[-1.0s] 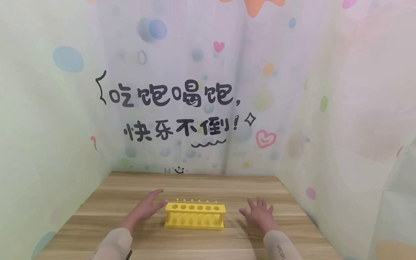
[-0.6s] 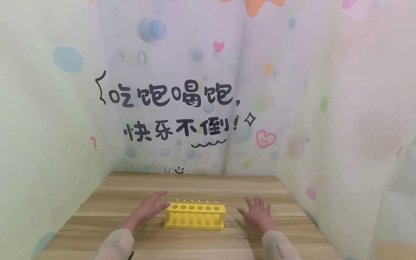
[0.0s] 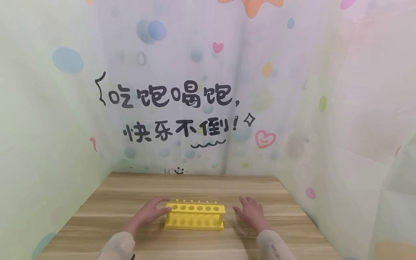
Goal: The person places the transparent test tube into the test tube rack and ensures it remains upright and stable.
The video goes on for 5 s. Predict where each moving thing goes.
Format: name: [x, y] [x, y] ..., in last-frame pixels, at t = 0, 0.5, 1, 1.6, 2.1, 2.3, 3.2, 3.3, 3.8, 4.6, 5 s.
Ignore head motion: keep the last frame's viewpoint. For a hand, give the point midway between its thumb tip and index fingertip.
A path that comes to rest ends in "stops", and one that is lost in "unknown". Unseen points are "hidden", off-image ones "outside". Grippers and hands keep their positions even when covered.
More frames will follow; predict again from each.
transparent test tube: [239, 227] [239, 227] [239, 227] [235, 223] [232, 215] [228, 206] [235, 186] [232, 184] [222, 189] [218, 201] [217, 207]
right hand: [236, 201] [227, 205] [225, 210] [225, 215] [227, 213] [227, 208] [230, 180] [227, 178] [220, 181] [218, 189] [217, 194]

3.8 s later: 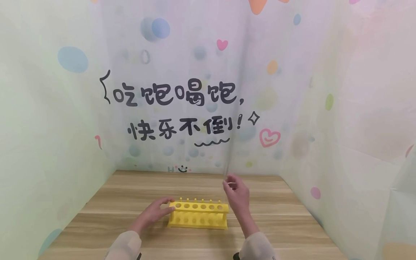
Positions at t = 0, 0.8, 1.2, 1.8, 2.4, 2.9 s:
transparent test tube: [226, 188] [222, 200] [220, 206] [220, 209] stops
right hand: [224, 180] [222, 188] [221, 193] [220, 198] stops

